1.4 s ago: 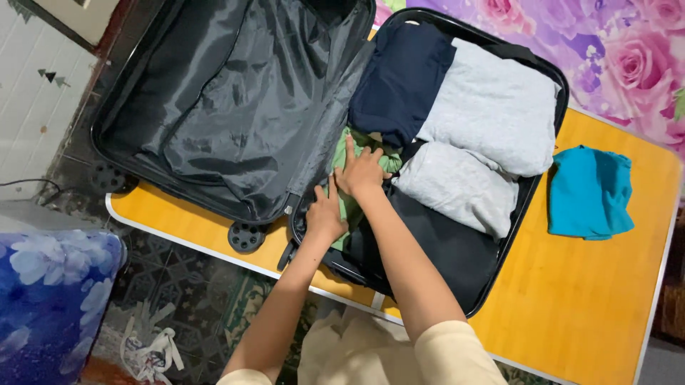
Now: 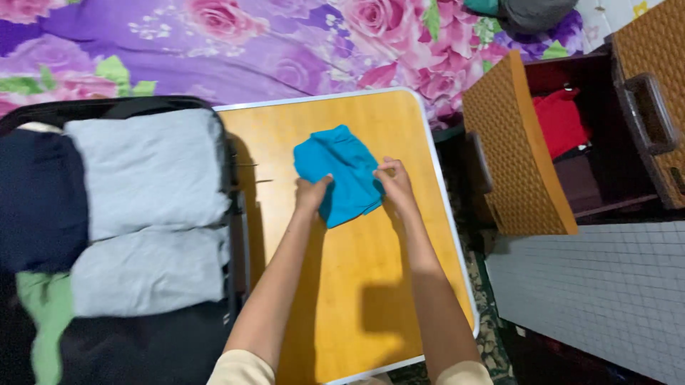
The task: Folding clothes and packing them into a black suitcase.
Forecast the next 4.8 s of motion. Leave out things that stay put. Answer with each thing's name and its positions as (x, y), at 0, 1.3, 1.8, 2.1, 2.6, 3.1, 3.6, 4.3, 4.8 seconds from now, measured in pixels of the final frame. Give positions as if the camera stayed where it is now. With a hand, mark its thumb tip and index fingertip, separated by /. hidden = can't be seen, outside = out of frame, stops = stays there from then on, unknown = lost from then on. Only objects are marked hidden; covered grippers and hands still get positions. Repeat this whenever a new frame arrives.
teal garment: (339, 174) (357, 211) (388, 237) (375, 236) (362, 233) (342, 234) (334, 238) (293, 261) outside
left hand: (331, 174)/(303, 175) (329, 213)/(317, 184) (373, 224)/(363, 214) (353, 221)/(343, 216) (356, 233)/(358, 228) (342, 226)/(349, 219) (311, 221)/(312, 233) (299, 231)/(292, 206) outside/(2, 323)
right hand: (377, 172)/(382, 167) (381, 218)/(379, 213) (420, 229)/(412, 225) (416, 222)/(410, 215) (362, 218)/(367, 206) (351, 220)/(358, 197) (315, 253)/(316, 219) (296, 257)/(296, 220) outside

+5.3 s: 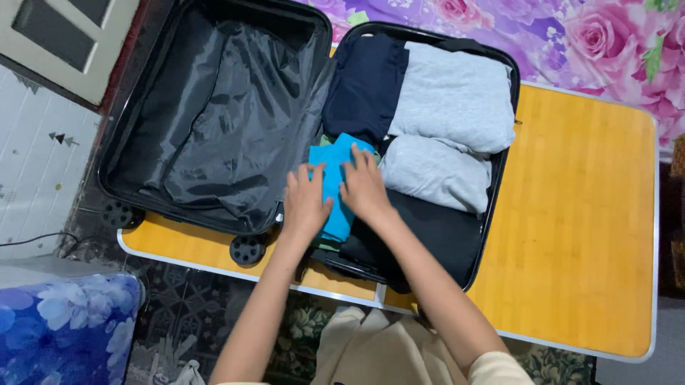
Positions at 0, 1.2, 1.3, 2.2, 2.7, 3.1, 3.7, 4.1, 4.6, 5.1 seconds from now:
teal garment: (335, 184) (355, 179) (387, 197) stops
red garment: outside outside outside outside outside outside outside outside outside (633, 185)
left hand: (332, 199)/(321, 157) (389, 182)/(382, 166) (449, 184)/(443, 169) outside outside outside outside outside outside (628, 192)/(596, 166)
right hand: (339, 187)/(345, 157) (423, 176)/(414, 170) (472, 193)/(459, 187) outside outside outside/(679, 223) outside outside outside (624, 223)/(620, 203)

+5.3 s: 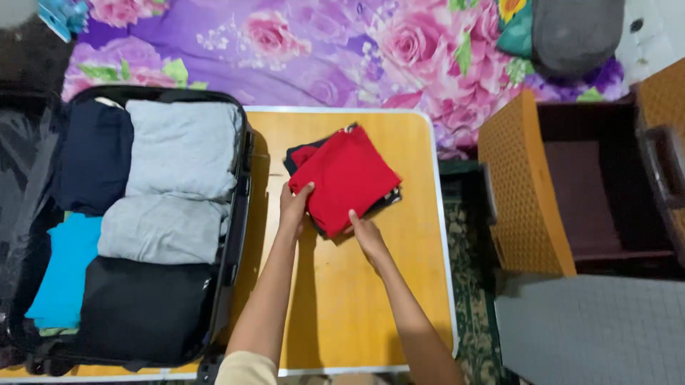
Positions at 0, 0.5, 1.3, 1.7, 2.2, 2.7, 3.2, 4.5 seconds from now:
red garment: (342, 179) (339, 182) (287, 251) (163, 313) outside (27, 284) (65, 286) (48, 284)
left hand: (315, 186)/(304, 173) (325, 195)/(319, 196) (219, 272)/(260, 241) (92, 318)/(152, 281) outside outside (100, 272)/(76, 251) (118, 266)/(90, 238)
right hand: (349, 215)/(352, 220) (363, 194)/(364, 203) (342, 236)/(319, 217) (221, 258)/(194, 255) (84, 241)/(70, 239) (97, 245)/(110, 234) (74, 260)/(106, 224) (121, 329)/(123, 284)

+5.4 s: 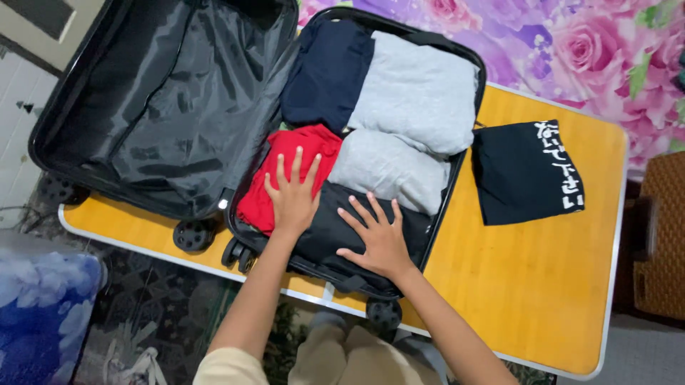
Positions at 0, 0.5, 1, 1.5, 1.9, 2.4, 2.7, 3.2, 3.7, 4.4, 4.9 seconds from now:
red garment: (287, 176) (285, 185) (285, 185) (285, 185) (300, 181) (299, 177) (288, 175) (266, 184) stops
black shirt with white lettering: (527, 172) (527, 172) (527, 172) (527, 172) (527, 172) (527, 172) (527, 172) (527, 172) (517, 171) (565, 160) (368, 164)
left hand: (317, 190)/(318, 156) (364, 167)/(358, 145) (379, 176)/(361, 141) (372, 175)/(359, 139) (300, 202)/(269, 149) (297, 204)/(280, 144) (296, 205)/(271, 153) (499, 193)/(489, 177) (501, 176)/(462, 173) (549, 144)/(523, 135) (326, 158)/(345, 143)
right hand: (338, 253)/(339, 213) (383, 190)/(399, 170) (376, 193)/(409, 151) (379, 188)/(413, 151) (292, 204)/(325, 147) (304, 195)/(325, 144) (307, 176)/(320, 154) (510, 183)/(498, 175) (542, 172)/(571, 160) (616, 158)/(605, 149) (423, 129)/(414, 120)

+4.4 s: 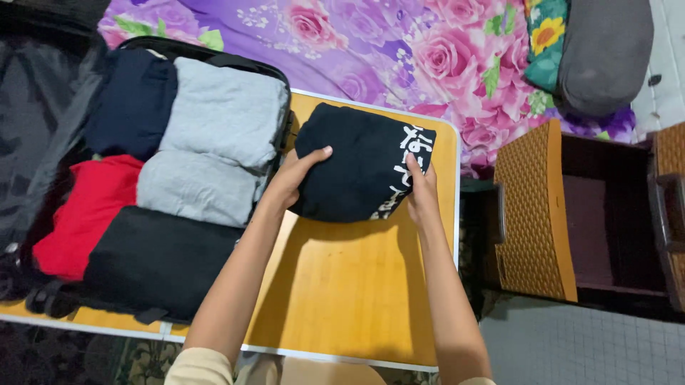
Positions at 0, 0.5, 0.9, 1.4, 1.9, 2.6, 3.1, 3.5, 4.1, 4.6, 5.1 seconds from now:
black shirt with white lettering: (362, 164) (111, 197) outside (20, 206) (29, 214) (17, 223) (49, 214) (60, 220) (42, 225) (28, 227) (63, 217)
left hand: (328, 151)/(325, 143) (20, 203)/(66, 181) outside (31, 250)/outside (46, 269)/outside (53, 258)/(50, 253) (69, 260)/(80, 252) (117, 270)/(128, 251) (107, 273)/(114, 265) (83, 250)/(68, 223) (126, 206)/(125, 181)
right hand: (410, 156)/(409, 147) (175, 153)/(182, 143) (21, 168)/(53, 128) (38, 171)/(64, 140) (101, 218)/(103, 168) (83, 251)/(92, 238) (129, 240)/(143, 210) (111, 243)/(100, 222) (127, 235)/(119, 216) (106, 209)/(109, 195) (149, 207)/(151, 171)

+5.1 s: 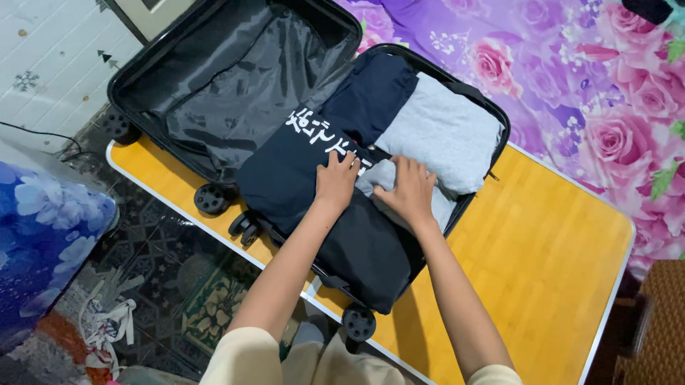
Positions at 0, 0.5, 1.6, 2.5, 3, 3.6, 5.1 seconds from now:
black shirt with white lettering: (298, 167) (292, 166) (318, 185) (301, 187) (297, 174) (298, 178) (312, 179)
left hand: (348, 179)/(356, 158) (299, 175)/(302, 151) (297, 188)/(294, 170) (329, 192)/(306, 164) (336, 186)/(306, 162) (328, 182)/(303, 160) (388, 203)/(390, 174)
right hand: (375, 190)/(393, 161) (359, 188)/(368, 143) (305, 162)/(313, 149) (315, 184)/(316, 153) (319, 178)/(319, 149) (324, 180)/(321, 159) (392, 211)/(413, 190)

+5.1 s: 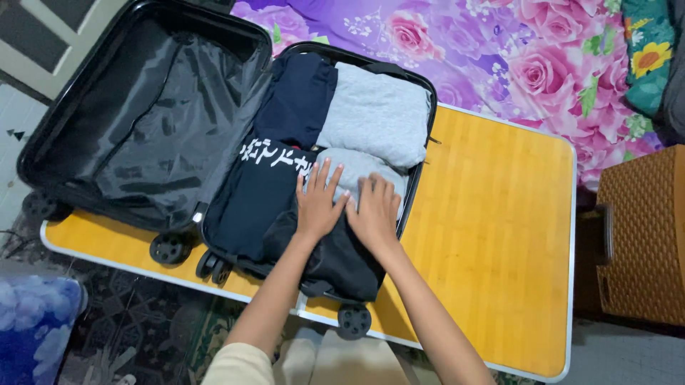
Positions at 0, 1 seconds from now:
left hand: (346, 192)/(339, 163) (308, 251)/(313, 229)
right hand: (351, 199)/(364, 171) (340, 275)/(349, 263)

